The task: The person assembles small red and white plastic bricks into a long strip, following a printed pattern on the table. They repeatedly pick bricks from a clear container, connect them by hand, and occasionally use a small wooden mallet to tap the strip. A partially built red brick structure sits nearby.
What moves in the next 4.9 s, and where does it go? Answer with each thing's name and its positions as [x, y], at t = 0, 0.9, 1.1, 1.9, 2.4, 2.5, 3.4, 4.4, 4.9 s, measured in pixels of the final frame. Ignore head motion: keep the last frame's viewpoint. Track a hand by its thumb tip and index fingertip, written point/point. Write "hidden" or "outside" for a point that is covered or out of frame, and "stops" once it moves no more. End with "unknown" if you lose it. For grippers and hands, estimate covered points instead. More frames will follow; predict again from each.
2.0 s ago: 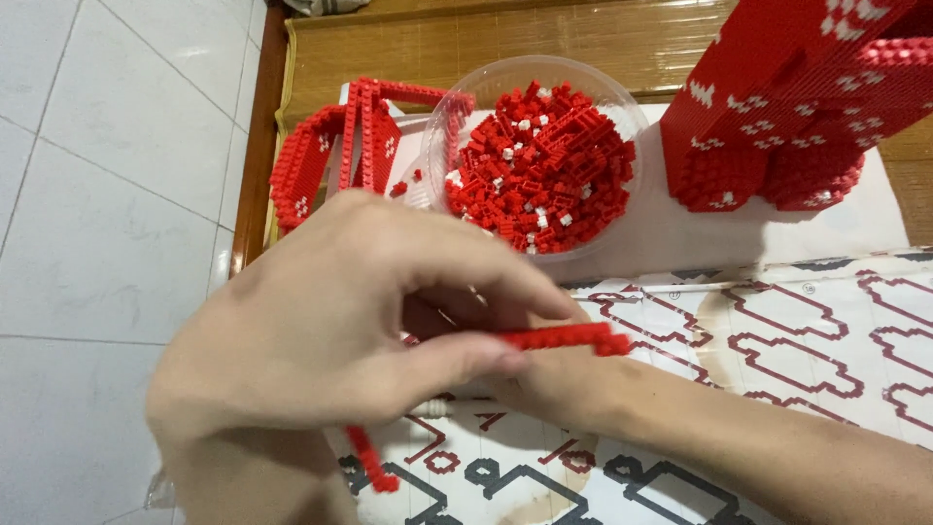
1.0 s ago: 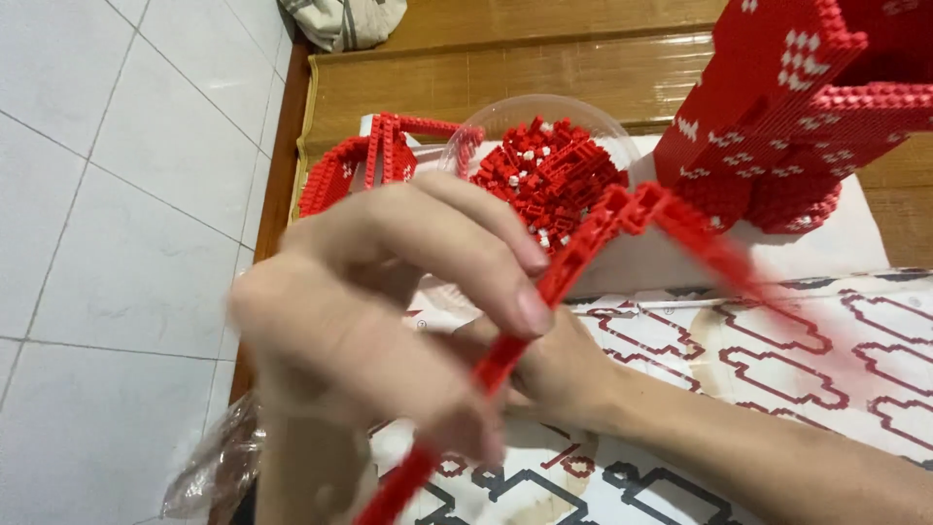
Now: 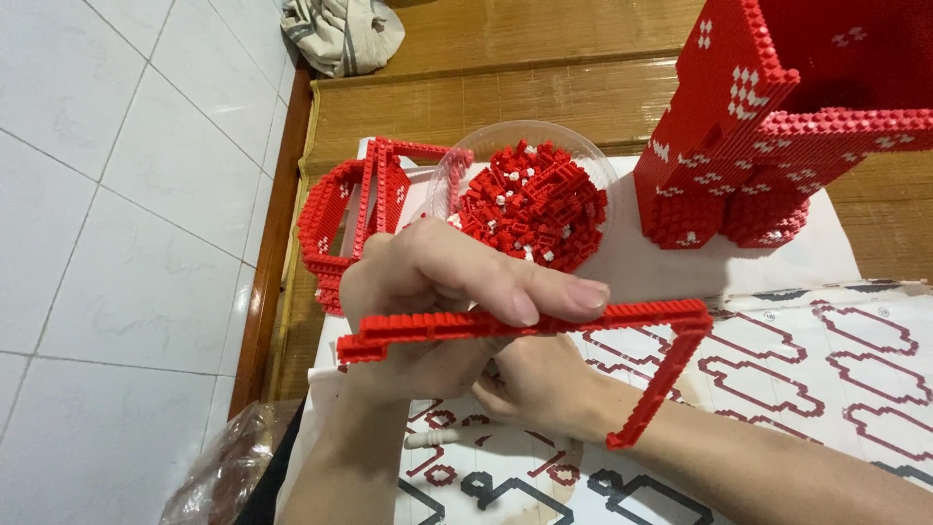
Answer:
L-shaped red brick strip: [547, 319] [280, 365] [416, 327] [428, 354] [434, 376] [433, 380] [435, 376] [438, 313] [642, 180]
left hand: [492, 319]/[515, 301] [453, 325]/[483, 285] [436, 357]/[429, 335] [430, 378]/[397, 398] [427, 399]/[411, 416] [434, 409]/[409, 420] [435, 406]/[399, 411] [425, 332]/[443, 241] [642, 197]/[672, 129]
right hand: [470, 365]/[494, 372] [461, 368]/[463, 372] [470, 367]/[477, 385] [489, 391]/[498, 392] [511, 391]/[493, 419] [514, 392]/[497, 423] [488, 420]/[514, 423] [624, 234]/[612, 232] [708, 248]/[750, 96]

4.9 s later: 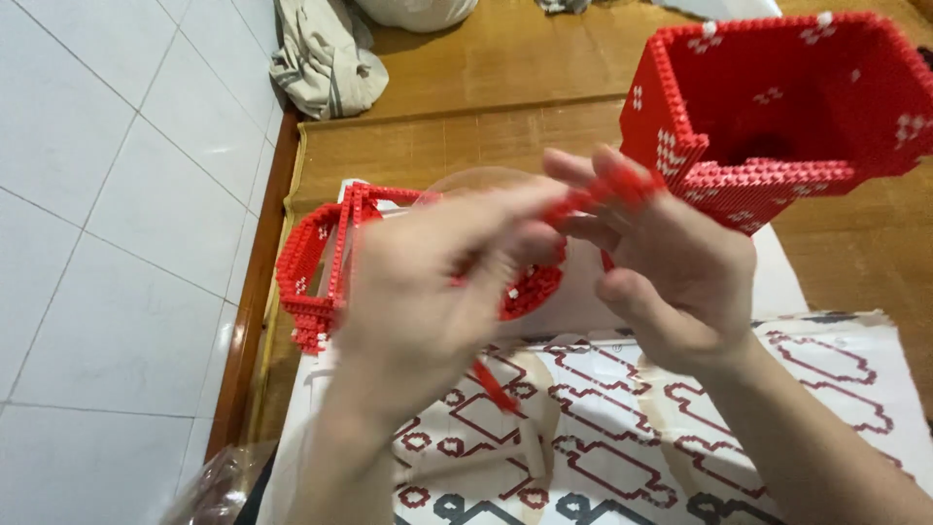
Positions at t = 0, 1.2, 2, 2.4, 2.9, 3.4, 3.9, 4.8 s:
L-shaped red brick strip: [547, 222] [671, 364] [617, 314] [639, 340] [615, 354] [590, 347] stops
small red brick: hidden [514, 276] [500, 262] [507, 261] [553, 294] stops
left hand: [543, 235]/[565, 183] [524, 306]/[514, 258] [496, 264]/[485, 256] [533, 283]/[503, 248] [531, 301]/[531, 284] [532, 306]/[527, 293] [536, 310]/[530, 292] [534, 301]/[529, 293]
right hand: [604, 273]/[616, 160] [565, 278]/[539, 248] [522, 253]/[515, 251] [572, 222]/[516, 229] [595, 285]/[544, 292] [591, 300]/[534, 282] [596, 304]/[536, 284] [594, 298]/[535, 276]

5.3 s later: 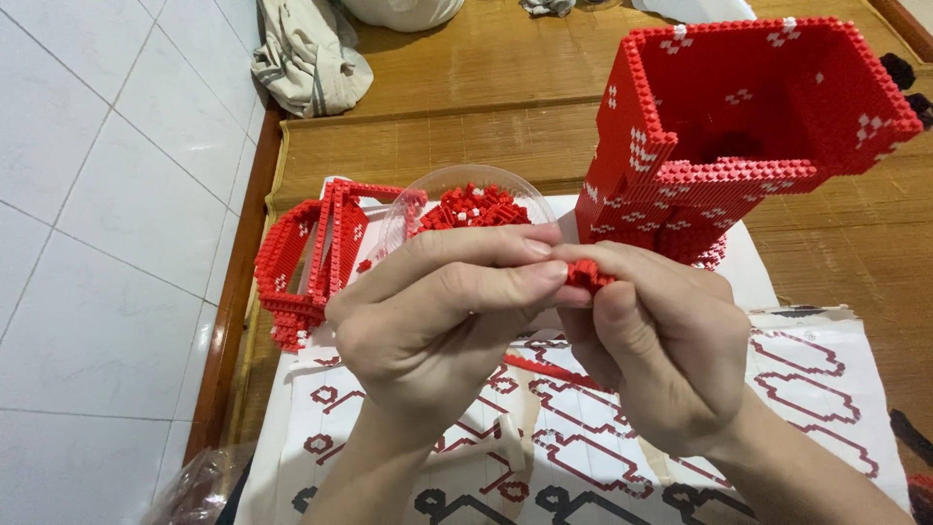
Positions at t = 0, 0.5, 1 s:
L-shaped red brick strip: [598, 335] [634, 318] [638, 324]
small red brick: [573, 273] [554, 252] [537, 256]
left hand: [551, 285]/[548, 276] [552, 265]/[555, 213] [486, 233]/[484, 194]
right hand: [617, 288]/[547, 250] [577, 249]/[590, 235] [570, 256]/[564, 240]

